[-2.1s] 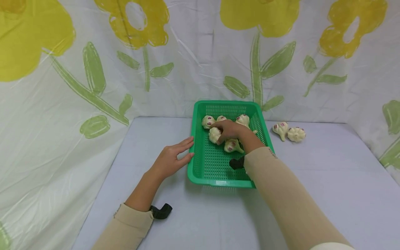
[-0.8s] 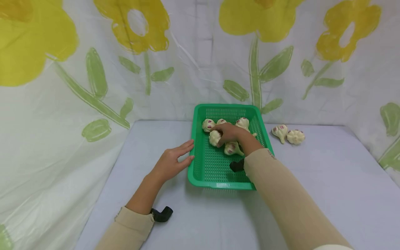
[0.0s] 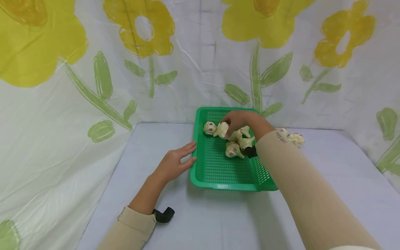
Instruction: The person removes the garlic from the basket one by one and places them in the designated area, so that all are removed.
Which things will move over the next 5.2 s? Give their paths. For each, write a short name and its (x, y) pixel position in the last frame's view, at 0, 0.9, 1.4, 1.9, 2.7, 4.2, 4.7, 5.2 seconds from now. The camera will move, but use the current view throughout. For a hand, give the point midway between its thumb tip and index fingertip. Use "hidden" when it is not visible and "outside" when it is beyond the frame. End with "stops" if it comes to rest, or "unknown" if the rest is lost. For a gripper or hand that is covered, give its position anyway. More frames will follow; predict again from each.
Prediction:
white garlic bulb: (223, 130) (257, 113) (276, 108) (295, 114) (316, 128) (316, 144) (314, 144) (312, 144)
right hand: (220, 130) (252, 113) (272, 108) (291, 114) (313, 125) (310, 144) stops

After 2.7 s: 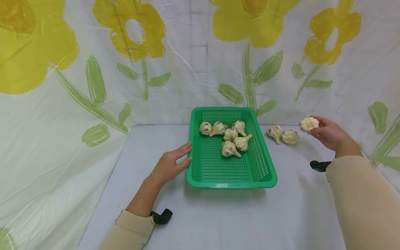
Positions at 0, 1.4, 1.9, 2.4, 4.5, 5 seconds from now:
white garlic bulb: (309, 124) (309, 140) (308, 140) stops
right hand: (306, 122) (304, 141) (304, 140) (304, 140) (309, 136) (301, 130)

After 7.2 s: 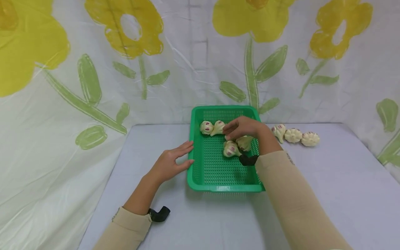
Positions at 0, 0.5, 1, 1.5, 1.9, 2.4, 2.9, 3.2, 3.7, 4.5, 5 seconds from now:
white garlic bulb: (231, 149) (231, 149) (231, 149) (230, 149) (228, 150) (227, 150) (226, 150) (222, 147) (218, 140) (216, 130) (217, 126)
right hand: (222, 133) (224, 137) (224, 142) (223, 145) (221, 146) (220, 149) (219, 148) (216, 145) (214, 138) (213, 129) (214, 125)

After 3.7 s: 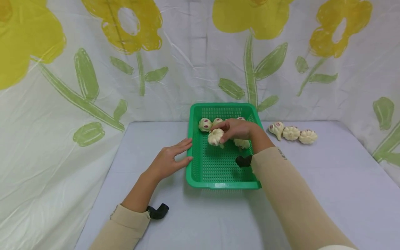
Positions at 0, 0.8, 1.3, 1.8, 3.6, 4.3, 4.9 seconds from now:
white garlic bulb: (216, 138) (215, 128) (215, 124) (224, 109) (283, 135) (281, 140) (281, 142)
right hand: (212, 136) (212, 127) (213, 123) (221, 109) (279, 134) (277, 140) (278, 142)

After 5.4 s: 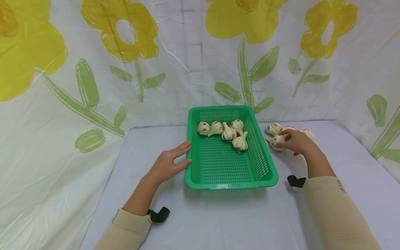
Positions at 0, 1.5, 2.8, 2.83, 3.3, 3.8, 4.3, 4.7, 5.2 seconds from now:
white garlic bulb: (228, 133) (228, 133) (228, 133) (228, 133) (228, 133) (226, 137) (223, 140) (223, 143) (223, 144)
right hand: (274, 141) (274, 130) (223, 125) (222, 126) (219, 130) (221, 135) (220, 137) (218, 141) (220, 145)

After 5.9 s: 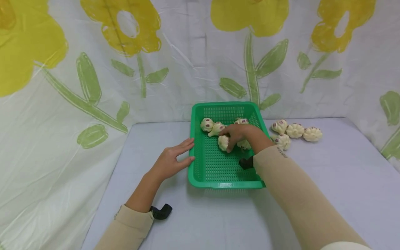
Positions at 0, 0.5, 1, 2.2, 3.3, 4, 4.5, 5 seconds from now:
white garlic bulb: (224, 142) (224, 142) (222, 140) (222, 110) (252, 96) (288, 109) (297, 129) (303, 138)
right hand: (220, 142) (219, 143) (217, 141) (217, 110) (247, 95) (283, 108) (293, 128) (297, 137)

